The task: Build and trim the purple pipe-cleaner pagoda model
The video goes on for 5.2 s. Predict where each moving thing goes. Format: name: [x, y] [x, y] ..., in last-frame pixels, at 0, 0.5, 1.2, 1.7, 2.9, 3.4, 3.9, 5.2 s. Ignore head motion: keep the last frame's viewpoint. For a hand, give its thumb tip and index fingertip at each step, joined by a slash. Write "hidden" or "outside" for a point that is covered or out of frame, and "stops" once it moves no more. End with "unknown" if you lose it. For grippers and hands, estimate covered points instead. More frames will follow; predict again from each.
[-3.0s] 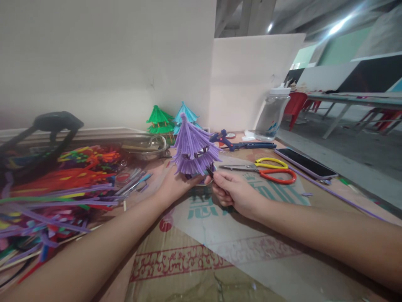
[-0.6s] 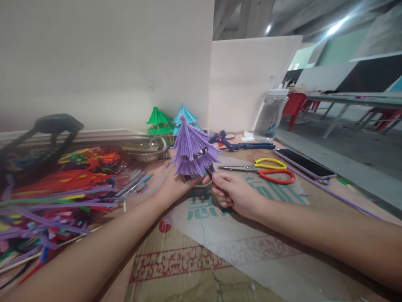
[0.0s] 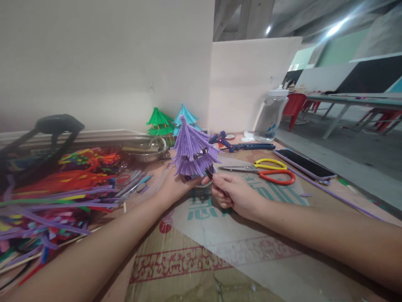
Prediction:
small black snips: [213, 180] [213, 197] [217, 194] [217, 194] [220, 186] [219, 175] [219, 176] [219, 178]
left hand: [203, 175]/[196, 170] [201, 172]/[198, 164] [197, 172]/[199, 167] [196, 172]/[195, 168] [197, 173]/[195, 166] [201, 175]/[195, 163] [201, 175]/[193, 159] [204, 174]/[197, 163]
right hand: [211, 176]/[207, 184] [210, 201]/[204, 197] [199, 171]/[198, 161] [205, 179]/[210, 180] [221, 182]/[216, 185] [218, 175]/[212, 179] [217, 174]/[215, 183] [215, 175]/[214, 183]

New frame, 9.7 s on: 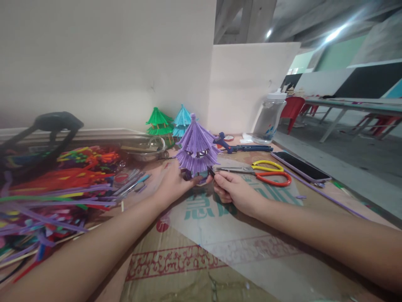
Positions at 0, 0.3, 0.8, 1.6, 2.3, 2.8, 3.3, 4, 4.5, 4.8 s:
purple pipe-cleaner pagoda: [197, 151] [197, 151] [195, 150] [194, 149] [196, 151] [202, 157] [199, 153] [200, 153] [198, 161] [200, 170]
small black snips: [215, 176] [215, 177] [213, 177] [214, 174] [225, 176] [225, 176] [221, 180] [220, 189] [219, 136] [219, 147]
left hand: [201, 176]/[195, 164] [201, 175]/[195, 164] [200, 174]/[194, 162] [199, 172]/[193, 163] [200, 175]/[195, 162] [200, 178]/[195, 163] [198, 177]/[191, 164] [202, 140]/[203, 124] [199, 128]/[200, 132] [203, 131]/[203, 139]
right hand: [213, 175]/[209, 182] [213, 175]/[210, 182] [212, 176]/[212, 186] [210, 179]/[208, 185] [209, 181]/[208, 180] [206, 181]/[212, 187] [214, 184]/[218, 187] [213, 193]/[209, 188] [226, 137]/[214, 136] [225, 147]/[215, 142]

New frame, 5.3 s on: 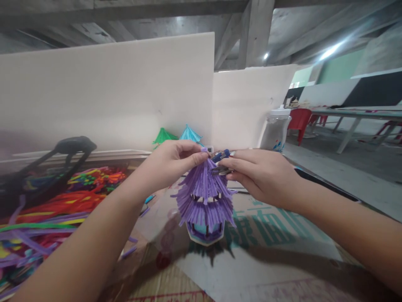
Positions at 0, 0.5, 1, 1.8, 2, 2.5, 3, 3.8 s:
purple pipe-cleaner pagoda: [205, 198] [202, 192] [197, 187] [209, 202] stops
small black snips: [224, 170] [230, 165] [234, 152] [228, 169] [226, 176] stops
left hand: [208, 156]/[206, 163] [204, 152]/[206, 158] [202, 149]/[202, 155] [213, 159]/[211, 164] [214, 158]/[212, 164] [215, 158]/[212, 165] [216, 158]/[215, 164] [216, 158]/[215, 165]
right hand: [228, 173]/[219, 167] [233, 167]/[223, 159] [241, 152]/[233, 151] [233, 170]/[226, 165] [231, 178]/[224, 171] [230, 179]/[228, 173] stops

